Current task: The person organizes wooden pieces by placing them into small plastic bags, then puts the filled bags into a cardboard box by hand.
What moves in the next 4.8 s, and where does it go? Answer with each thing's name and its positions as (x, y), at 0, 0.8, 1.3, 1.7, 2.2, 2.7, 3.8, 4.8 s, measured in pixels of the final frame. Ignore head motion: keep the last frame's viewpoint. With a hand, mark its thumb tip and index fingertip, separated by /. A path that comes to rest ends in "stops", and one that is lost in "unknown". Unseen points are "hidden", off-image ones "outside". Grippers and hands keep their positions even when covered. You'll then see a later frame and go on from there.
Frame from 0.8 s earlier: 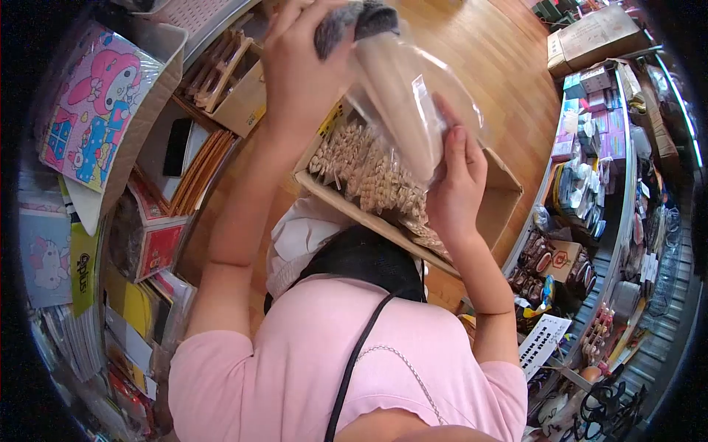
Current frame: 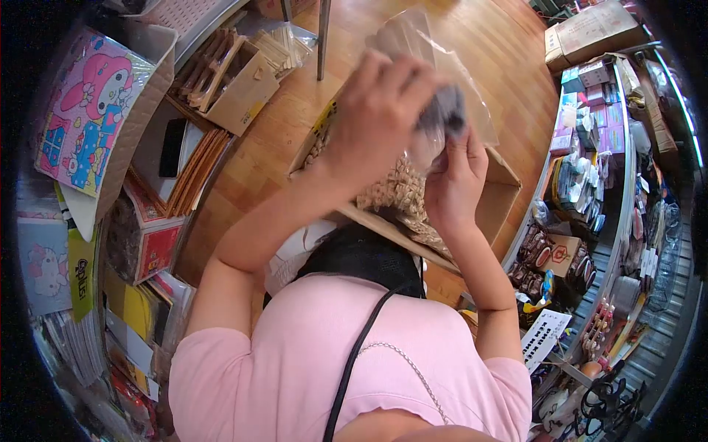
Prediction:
clear plastic bag of wooden sticks: (426, 88) (413, 105) (407, 110) (396, 107) (379, 130) (403, 107) (304, 120) (294, 124)
gray cleaning cloth: (440, 110) (375, 61) (395, 44) (335, 40) (450, 89) (466, 85) (448, 106) (341, 136)
left hand: (410, 111)/(439, 84) (364, 70)/(376, 33) (383, 56)/(401, 18) (341, 44)/(344, 24) (371, 93)/(384, 70) (365, 75)/(381, 90) (285, 139)/(285, 115) (242, 116)/(264, 99)
right hand: (463, 124)/(441, 104) (462, 113)/(441, 92) (443, 118)/(428, 105) (454, 120)/(433, 96) (457, 115)/(437, 102) (478, 108)/(457, 106) (456, 99)/(471, 92) (345, 140)/(329, 117)

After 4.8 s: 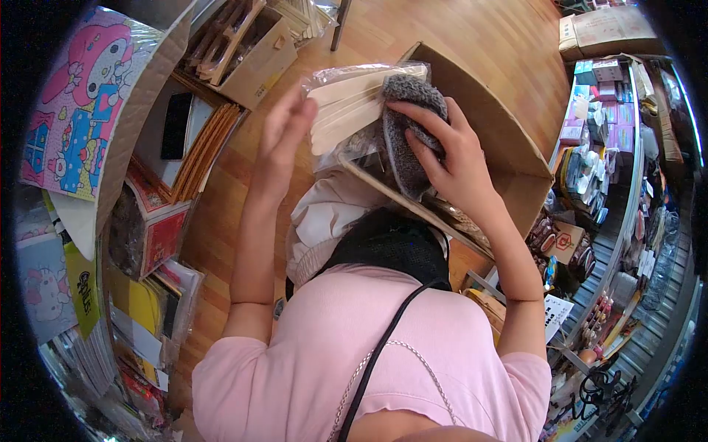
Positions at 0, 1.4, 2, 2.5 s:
clear plastic bag of wooden sticks: (360, 110) (398, 15) (399, 21) (391, 26)
gray cleaning cloth: (413, 130) outside outside outside
left hand: (297, 96)/(316, 76) outside (361, 12)/(411, 10) (341, 12)/(391, 2)
right hand: (416, 135)/(401, 108) (392, 8)/outside outside outside

